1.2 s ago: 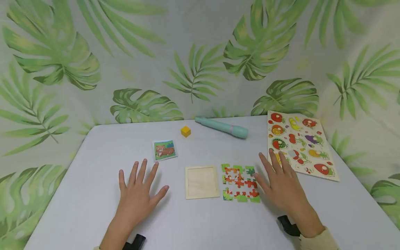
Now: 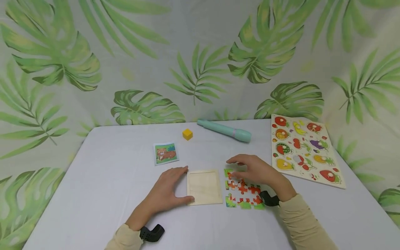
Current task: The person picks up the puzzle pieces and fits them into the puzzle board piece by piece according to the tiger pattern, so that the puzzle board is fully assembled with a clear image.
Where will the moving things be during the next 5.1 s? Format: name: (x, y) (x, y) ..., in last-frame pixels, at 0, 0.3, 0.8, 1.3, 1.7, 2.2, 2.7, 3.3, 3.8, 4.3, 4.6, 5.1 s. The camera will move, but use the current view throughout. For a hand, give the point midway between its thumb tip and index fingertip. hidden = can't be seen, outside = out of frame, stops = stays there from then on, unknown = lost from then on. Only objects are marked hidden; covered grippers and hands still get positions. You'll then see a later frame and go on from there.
green and orange corner puzzle piece: (229, 174) (229, 174) (229, 173) (229, 173) (227, 172) (222, 169) (220, 169) (211, 173) (202, 178) (198, 179) stops
left hand: (194, 181) (194, 186) (195, 186) stops
right hand: (232, 169) (232, 171) (231, 172) (231, 172) (230, 171) (225, 168) (223, 168) (214, 171) (206, 175) (203, 178) stops

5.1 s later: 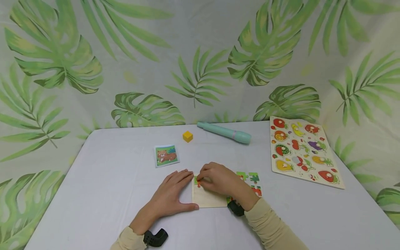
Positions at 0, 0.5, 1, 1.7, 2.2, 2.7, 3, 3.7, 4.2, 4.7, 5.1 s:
right hand: (202, 181) (200, 181) (202, 181) (207, 176) (214, 174) (223, 170) (226, 168) (234, 165) (237, 163) (239, 163) (241, 164)

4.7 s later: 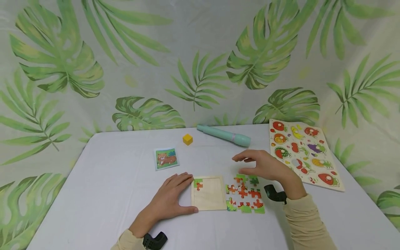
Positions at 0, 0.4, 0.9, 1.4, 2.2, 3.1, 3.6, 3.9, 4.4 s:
right hand: (238, 165) (241, 166) (243, 168) (244, 170) (242, 175) stops

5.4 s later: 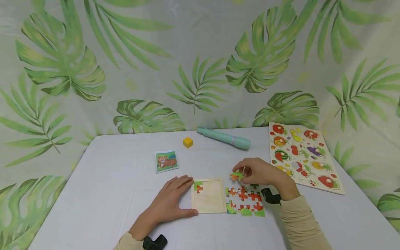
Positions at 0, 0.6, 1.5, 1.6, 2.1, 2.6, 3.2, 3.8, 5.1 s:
green and orange edge puzzle piece: (236, 176) (231, 175) (219, 179) (218, 179) (211, 181) (207, 184) stops
right hand: (240, 175) (235, 175) (223, 178) (221, 178) (216, 180) (213, 182) (213, 185) stops

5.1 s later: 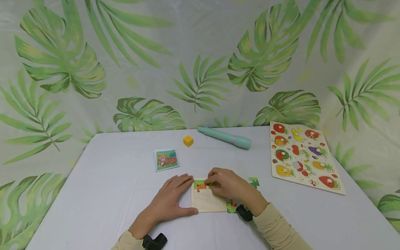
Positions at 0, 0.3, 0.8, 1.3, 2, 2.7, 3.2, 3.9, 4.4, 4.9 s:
right hand: (210, 185) (210, 186) (211, 185) (211, 182) (215, 182) (223, 177) (229, 175) (237, 172) (242, 170) (246, 171)

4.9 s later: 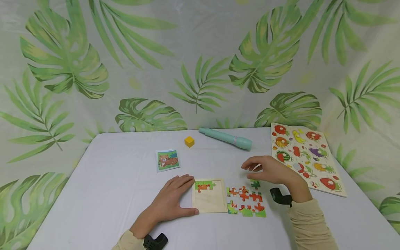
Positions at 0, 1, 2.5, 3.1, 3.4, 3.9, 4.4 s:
right hand: (247, 172) (252, 178) (255, 183) stops

